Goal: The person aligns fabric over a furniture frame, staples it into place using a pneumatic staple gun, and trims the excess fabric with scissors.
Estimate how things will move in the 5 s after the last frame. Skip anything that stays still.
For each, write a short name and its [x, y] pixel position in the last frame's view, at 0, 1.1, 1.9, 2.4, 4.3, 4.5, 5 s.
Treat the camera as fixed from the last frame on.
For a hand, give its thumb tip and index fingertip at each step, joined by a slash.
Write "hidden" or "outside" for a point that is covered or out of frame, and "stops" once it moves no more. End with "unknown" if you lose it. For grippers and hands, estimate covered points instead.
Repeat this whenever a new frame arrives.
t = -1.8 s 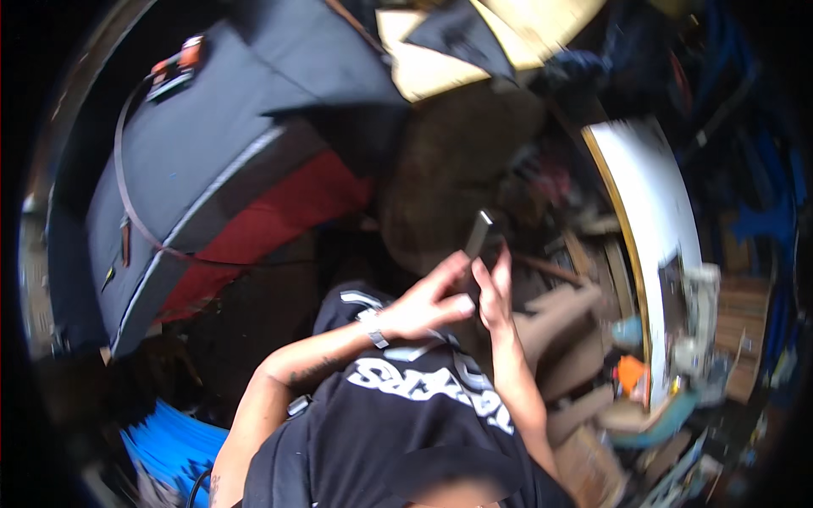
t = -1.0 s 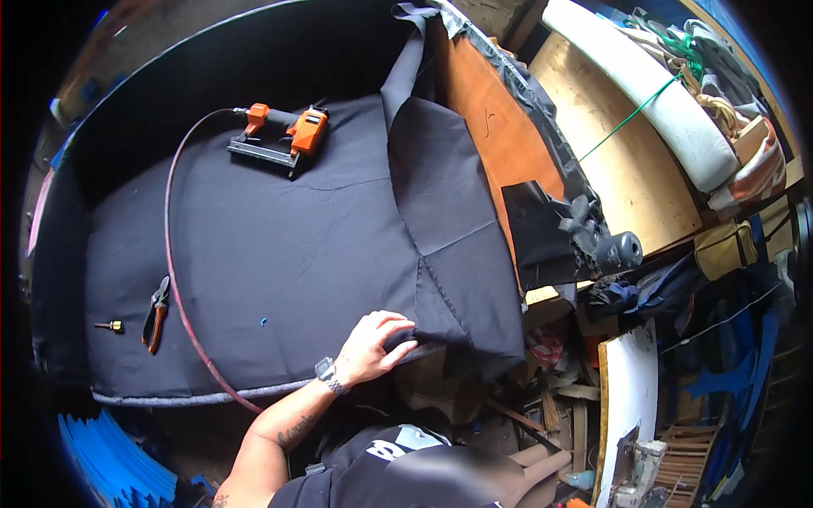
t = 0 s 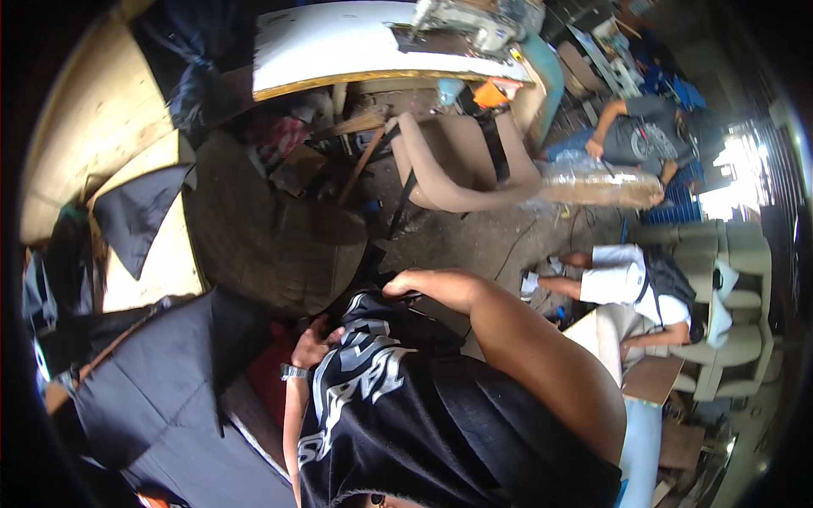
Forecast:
black fabric cover panel: [165, 375] [165, 375] [124, 385] [60, 305] [136, 350] [146, 353] [140, 341]
left hand: [342, 330]/[332, 320] [273, 354]/[270, 342] [137, 389]/[153, 406] [115, 437]/[107, 413] outside outside/[405, 503] [365, 488]/[362, 491]
right hand: [386, 297]/[392, 304] [355, 286]/[359, 291] [229, 373]/[213, 368] [267, 76]/[253, 105] [137, 241]/[140, 251] [134, 243]/[135, 248] [139, 237]/[136, 242]

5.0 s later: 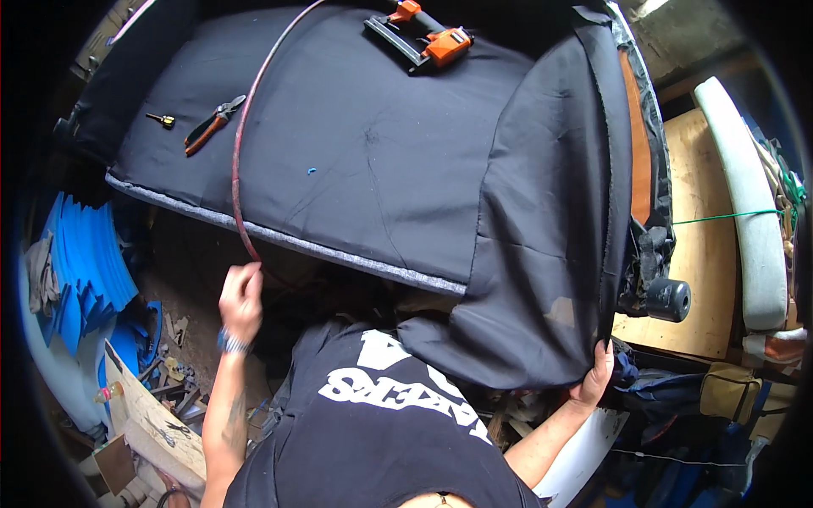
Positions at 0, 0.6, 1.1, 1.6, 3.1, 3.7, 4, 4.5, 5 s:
black fabric cover panel: [546, 235] [553, 239] [551, 242] [543, 247] [563, 207] [567, 207] [574, 215] [568, 218] [553, 218]
left hand: [258, 277]/[256, 267] [434, 130]/[399, 113] [403, 73]/[407, 81] [239, 306]/[233, 315] unknown
right hand: [601, 341]/[599, 325] [602, 342]/[599, 334] [591, 341]/[589, 325] [589, 340]/[588, 322] [623, 314]/[633, 306] [566, 329]/[575, 327] [569, 340]/[578, 337] [563, 341]/[577, 344] [587, 331]/[600, 342]

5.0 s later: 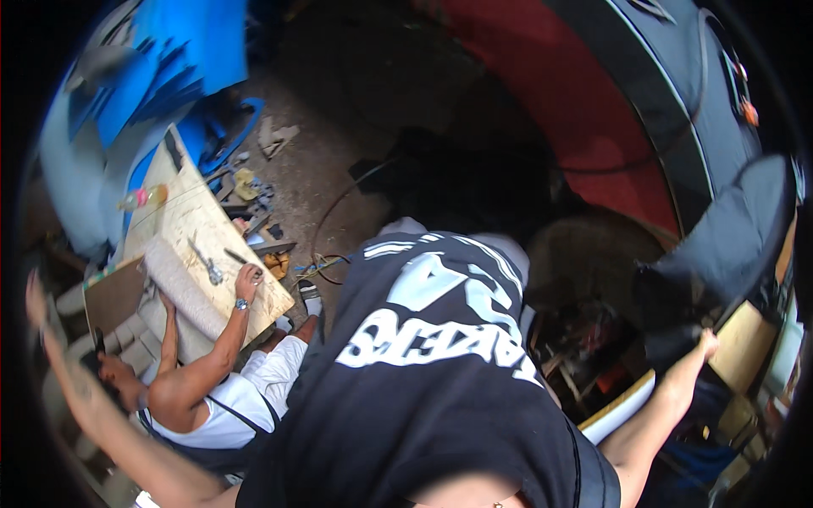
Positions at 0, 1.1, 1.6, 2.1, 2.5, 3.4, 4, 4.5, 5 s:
black fabric cover panel: [724, 241] [697, 260] [695, 252] [699, 259] [715, 295] [746, 312] [744, 321] [738, 332] [737, 322]
left hand: [173, 222]/[173, 212] [206, 17]/outside unknown
right hand: [707, 323]/[705, 335] [709, 325]/[714, 331] [709, 319]/[713, 329] [707, 322]/[706, 330] [725, 372]/[719, 371] [720, 440]/[710, 437] [717, 450]/[704, 454] [715, 431]/[703, 439] [717, 449]/[712, 448]

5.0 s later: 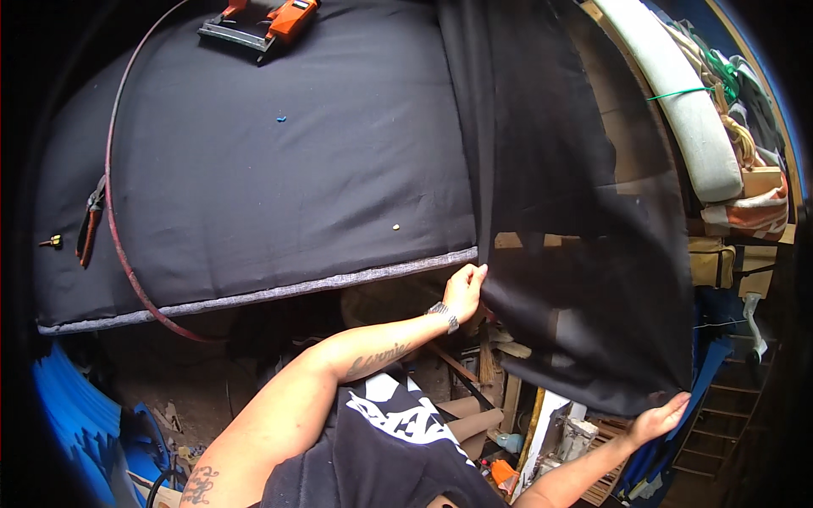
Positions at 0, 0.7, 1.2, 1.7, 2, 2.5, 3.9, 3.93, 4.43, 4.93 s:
black fabric cover panel: [572, 222] [575, 249] [539, 196] [497, 152] [480, 163] [519, 219] [451, 117] [444, 106] [452, 200] [452, 200]
left hand: [484, 267]/[480, 279] [472, 267]/[470, 274] [471, 330]/[463, 319] [78, 207]/[71, 205] [92, 201]/[83, 196] [348, 225]/[356, 203] [468, 249]/[474, 232] [465, 250]/[468, 229] [325, 424]/[290, 411] [271, 498]/[262, 502]
right hand: [679, 385]/[673, 376] [663, 371]/[658, 357] [606, 373]/[615, 371] [560, 320]/[561, 315] [536, 325]/[546, 322] [413, 356]/[414, 352] [522, 204]/[520, 200] [509, 197]/[506, 195] [430, 246]/[429, 244] [285, 366]/[291, 362]

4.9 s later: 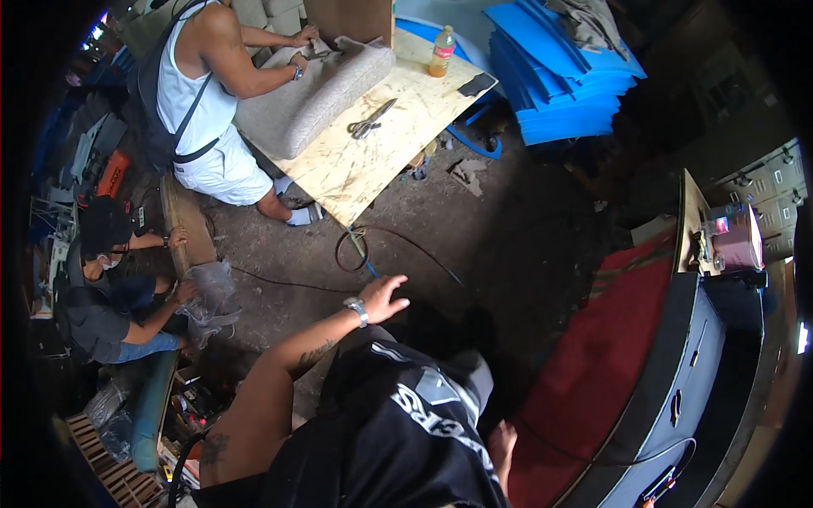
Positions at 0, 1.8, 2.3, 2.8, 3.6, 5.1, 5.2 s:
large metal scissors: [371, 121] [416, 167] [393, 177] [327, 323] outside hidden hidden
left hand: [405, 306]/[404, 281] [475, 348]/[481, 349] [491, 326]/[493, 324] [480, 430]/[485, 427] outside outside outside
right hand: [498, 425]/[495, 429] [377, 153]/[382, 153] [378, 182]/[382, 183] [336, 317]/[335, 315] outside unknown

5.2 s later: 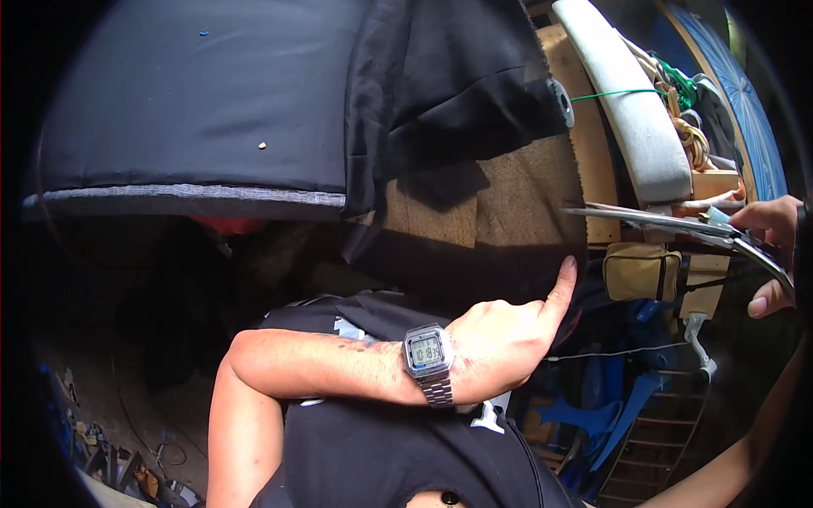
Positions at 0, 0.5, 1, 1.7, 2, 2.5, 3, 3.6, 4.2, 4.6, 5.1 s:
black fabric cover panel: [464, 146] [458, 151] [450, 149] [448, 146] [396, 148] [420, 113] [413, 107] [339, 66] [417, 77] [463, 98] [423, 75]
large metal scissors: [696, 226] [661, 217] [669, 213] [389, 174] [427, 185] stops
left hand: [520, 341]/[559, 259] [520, 353]/[563, 270] [525, 354]/[560, 275] [472, 335]/[528, 309] [475, 324]/[500, 308] [469, 250]/[415, 234] [424, 178]/[389, 214] outside [418, 108]/[403, 129] [502, 192]/[478, 216] [486, 36]/[493, 63]
right hand: [678, 300]/[692, 199] [714, 320]/[714, 223] [687, 296]/[683, 201] [382, 202]/[395, 195] [429, 202]/[426, 191] [425, 264]/[437, 265] [394, 271]/[420, 278] [400, 308]/[405, 313] [393, 316]/[393, 322] [431, 262]/[441, 254] [330, 195]/[341, 186]

